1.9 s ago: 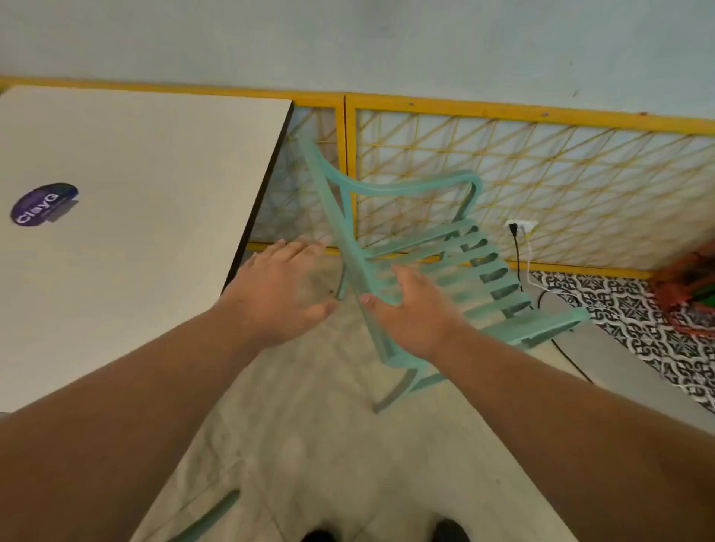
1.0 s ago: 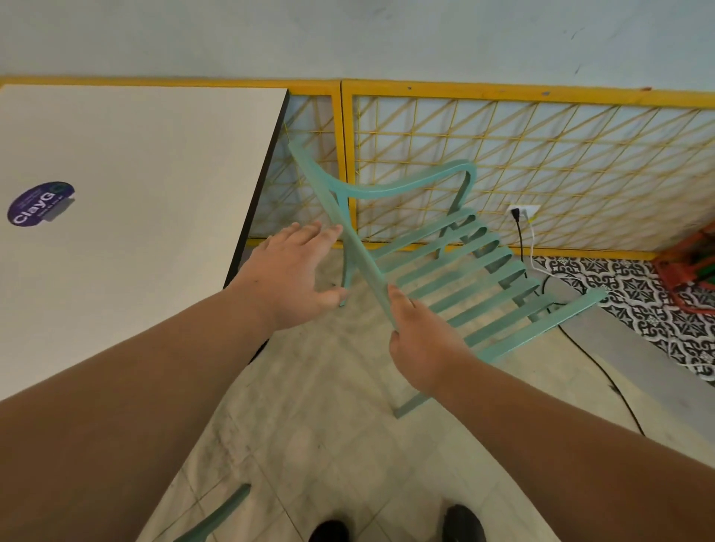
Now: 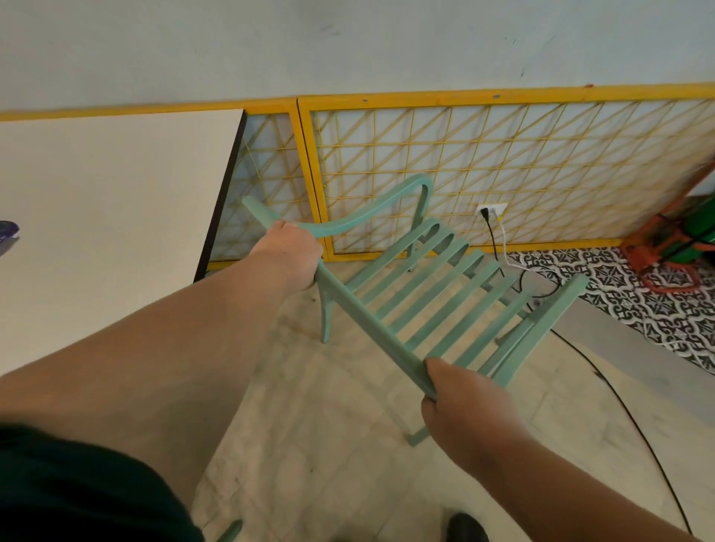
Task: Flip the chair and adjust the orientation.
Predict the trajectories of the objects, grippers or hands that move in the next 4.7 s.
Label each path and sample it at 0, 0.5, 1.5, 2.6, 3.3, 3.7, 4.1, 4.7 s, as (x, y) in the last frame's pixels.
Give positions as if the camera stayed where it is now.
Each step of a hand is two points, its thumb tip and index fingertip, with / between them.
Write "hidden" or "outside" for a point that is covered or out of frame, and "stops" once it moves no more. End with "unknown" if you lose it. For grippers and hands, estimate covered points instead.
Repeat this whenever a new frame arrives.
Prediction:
mint green slatted armchair: (419, 302) (422, 292) (424, 275) (441, 283) (463, 278) (462, 269) (471, 278) (465, 284)
left hand: (306, 268)/(304, 265) (326, 283)/(321, 277) (357, 295)/(331, 296) (357, 288)/(310, 302) (414, 311)/(356, 329) (414, 308)/(359, 325) (476, 315)/(421, 350) (367, 305)/(399, 272)
right hand: (428, 388)/(420, 387) (494, 365)/(500, 365) (394, 309)/(414, 323) (458, 325)/(481, 335) (500, 313)/(532, 319) (468, 288)/(485, 318) (527, 292)/(552, 315) (532, 295)/(551, 319)

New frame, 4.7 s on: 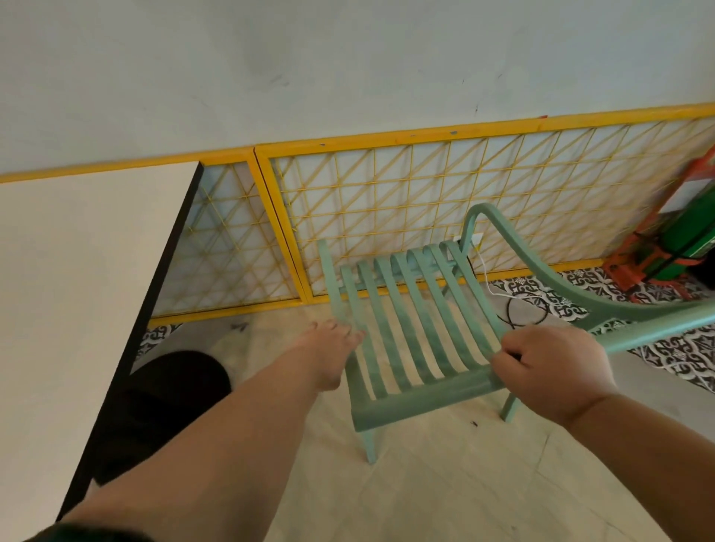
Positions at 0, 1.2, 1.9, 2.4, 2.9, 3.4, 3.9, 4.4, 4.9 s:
mint green slatted armchair: (430, 335) (450, 337) (455, 340) (453, 351) (448, 354) (445, 349) (443, 352) (421, 340) (400, 327)
left hand: (328, 365)/(362, 324) (382, 392)/(383, 377) (388, 397)/(386, 379) (423, 432)/(414, 410) (438, 452)/(426, 417) (387, 414)/(352, 378) (404, 424)/(359, 406) (409, 426)/(360, 416) (377, 413)/(339, 398)
right hand: (500, 349)/(524, 376) (550, 341)/(578, 353) (558, 374)/(605, 357) unknown

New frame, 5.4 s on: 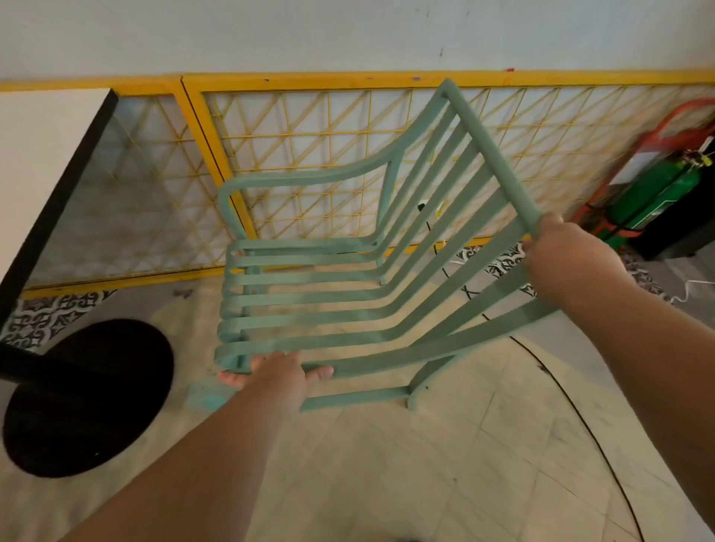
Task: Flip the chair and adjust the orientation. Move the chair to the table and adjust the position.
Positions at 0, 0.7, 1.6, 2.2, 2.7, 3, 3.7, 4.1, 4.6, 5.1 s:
mint green slatted armchair: (363, 291) (362, 284) (330, 282) stops
left hand: (331, 363)/(296, 364) (326, 342)/(297, 349) (206, 180)/(139, 77) unknown
right hand: (538, 240)/(551, 237) (531, 223)/(525, 175) (329, 157)/(359, 73) outside unknown

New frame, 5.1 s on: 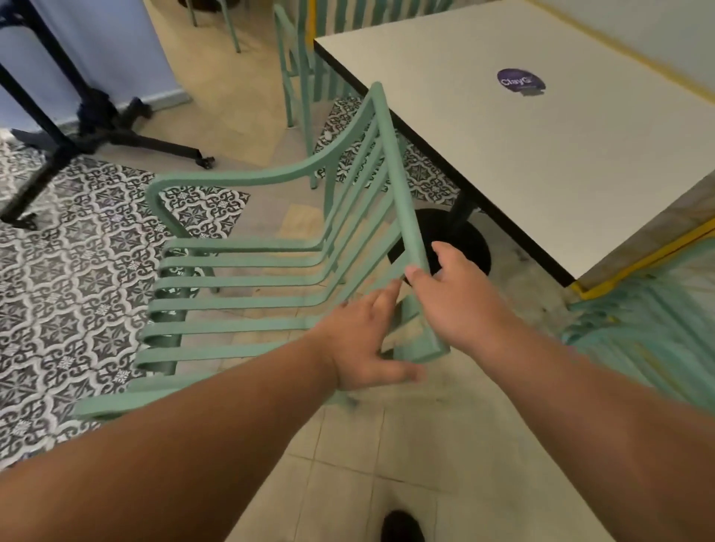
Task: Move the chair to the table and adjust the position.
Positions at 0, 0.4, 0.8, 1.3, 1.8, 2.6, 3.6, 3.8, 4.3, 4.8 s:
mint green slatted armchair: (296, 279) (297, 278) (294, 281) (304, 287) (298, 280) (286, 274) (279, 261) (277, 262) (287, 256) (303, 247)
left hand: (430, 364)/(403, 271) (433, 273)/(386, 217) (433, 267)/(392, 219) (438, 312)/(411, 250) (342, 368)/(369, 279) (338, 310)/(352, 276) (285, 305)/(257, 277) (279, 285)/(243, 320) (270, 272)/(222, 323) (249, 249)/(197, 287)
right hand: (414, 260)/(426, 234) (427, 182)/(426, 158) (431, 200)/(384, 179) (424, 225)/(403, 204) (401, 270)/(391, 251) (391, 213)/(413, 231) (362, 227)/(374, 239) (407, 212)/(432, 240) (406, 226)/(432, 255) (397, 245)/(427, 279)

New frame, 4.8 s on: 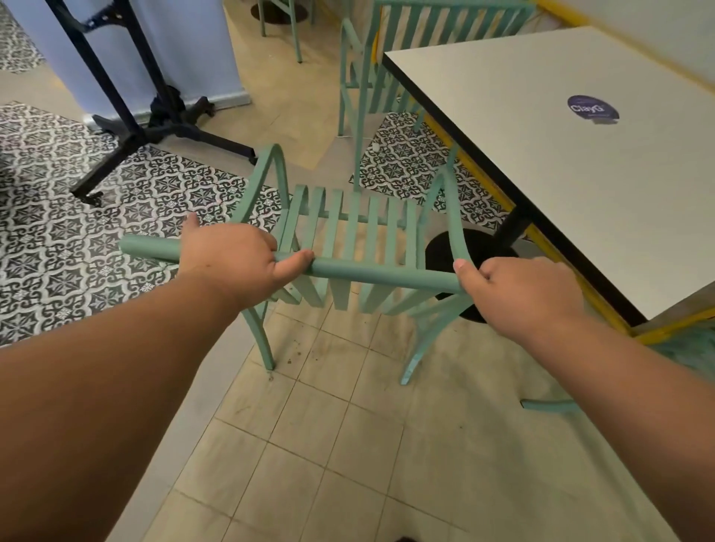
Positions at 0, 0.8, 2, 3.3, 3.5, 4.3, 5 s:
mint green slatted armchair: (346, 251) (360, 259) (345, 265) (355, 269) (349, 272) (333, 271) (325, 276)
left hand: (314, 245)/(257, 275) (335, 254)/(257, 211) (276, 251)/(231, 235) (308, 251)/(276, 212) (262, 250)/(211, 213) (218, 211)/(208, 202) (202, 237)/(163, 181)
right hand: (461, 259)/(485, 298) (410, 299)/(402, 253) (338, 313)/(346, 328) (286, 356)/(300, 298) (297, 351)/(293, 293) (203, 296)/(210, 257) (310, 369)/(308, 364)

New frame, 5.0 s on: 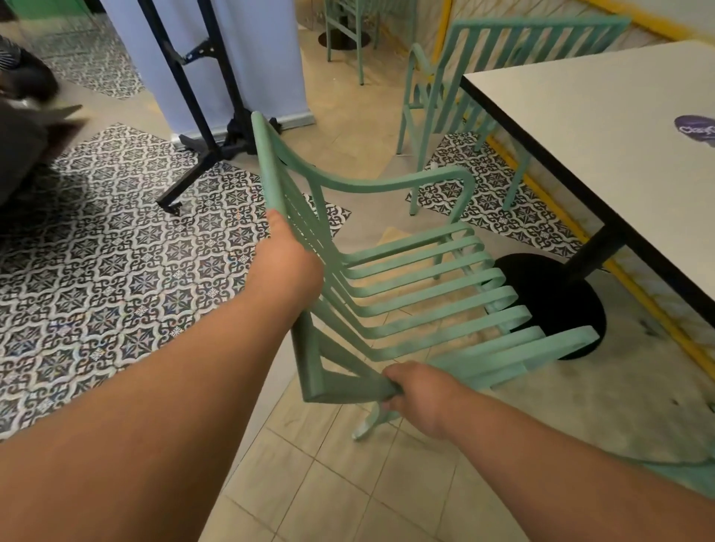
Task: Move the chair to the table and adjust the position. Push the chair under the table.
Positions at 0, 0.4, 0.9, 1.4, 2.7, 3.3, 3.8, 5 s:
mint green slatted armchair: (385, 296) (378, 302) (382, 300) (385, 297) (391, 324) stops
left hand: (295, 256)/(263, 202) (279, 258)/(253, 205) (316, 289)/(279, 238) (314, 282)/(280, 238) (256, 133)/(283, 86) (223, 17)/outside outside outside
right hand: (386, 399)/(383, 393) (369, 406)/(369, 400) (381, 395)/(391, 378) (379, 393)/(395, 365) (320, 171)/(384, 163) (258, 50)/(330, 61) (314, 37)/(362, 55) outside

